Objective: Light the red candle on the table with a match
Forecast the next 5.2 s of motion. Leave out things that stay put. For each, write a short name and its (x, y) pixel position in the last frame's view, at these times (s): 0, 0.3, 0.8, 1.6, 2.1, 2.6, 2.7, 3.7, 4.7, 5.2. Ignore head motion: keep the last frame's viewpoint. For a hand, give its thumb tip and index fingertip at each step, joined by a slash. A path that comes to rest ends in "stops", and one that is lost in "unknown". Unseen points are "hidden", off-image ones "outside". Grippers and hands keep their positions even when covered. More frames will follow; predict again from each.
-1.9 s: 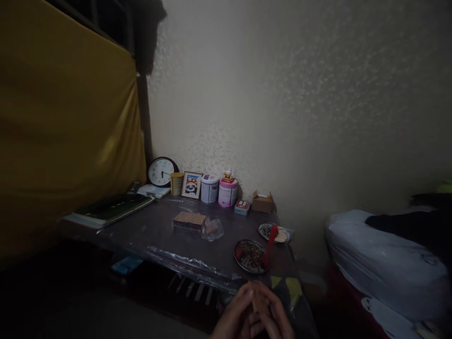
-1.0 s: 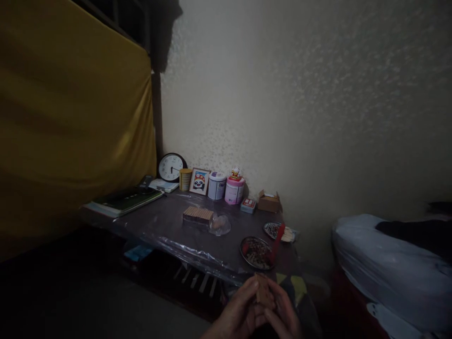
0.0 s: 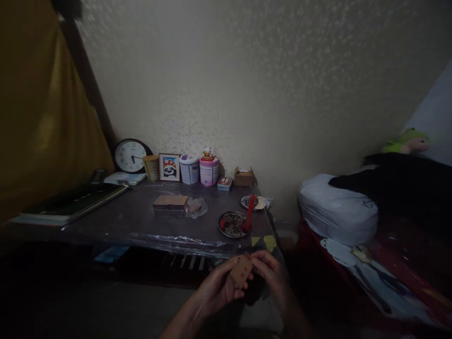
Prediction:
small brown matchbox: (242, 271) (238, 271) (235, 274) (234, 274) (234, 274) (232, 270) (232, 270) (232, 265) (234, 262) (239, 260)
wooden matchstick: hidden hidden hidden hidden (246, 267) (246, 265) (246, 264) (250, 257) hidden hidden
left hand: (237, 258)/(250, 262) (236, 259)/(248, 262) (235, 261)/(245, 264) (235, 260)/(242, 259) (235, 260)/(243, 259) (232, 256)/(240, 254) (231, 255)/(240, 252) (231, 254)/(236, 247) (230, 249)/(236, 249) (239, 252)/(237, 249)

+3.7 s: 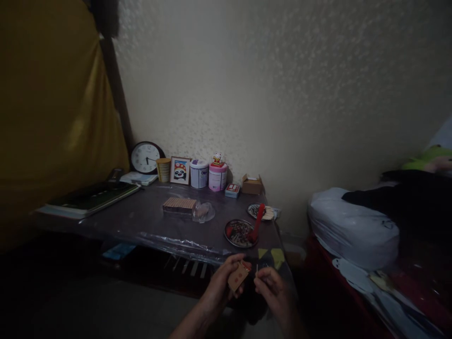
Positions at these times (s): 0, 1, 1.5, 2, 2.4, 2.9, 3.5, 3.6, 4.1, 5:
small brown matchbox: (238, 277) (240, 273) (246, 272) (250, 271) (248, 265) (247, 262) (244, 261) stops
wooden matchstick: (257, 270) hidden hidden hidden (273, 252) (269, 253) (254, 256) stops
left hand: (238, 264)/(243, 257) (237, 259)/(243, 260) (246, 263)/(244, 259) (251, 274)/(248, 261) (245, 268)/(245, 259) (243, 269)/(245, 256) (240, 265)/(242, 256) stops

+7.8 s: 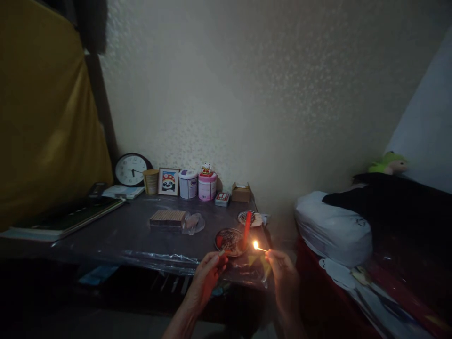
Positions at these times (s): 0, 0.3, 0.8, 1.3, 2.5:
wooden matchstick: (262, 250) (263, 243) (262, 229) (261, 217) (256, 212)
right hand: (269, 254)/(269, 254) (271, 247)/(271, 248) (270, 232)/(271, 233) (268, 220)/(268, 221) (262, 214)/(262, 216)

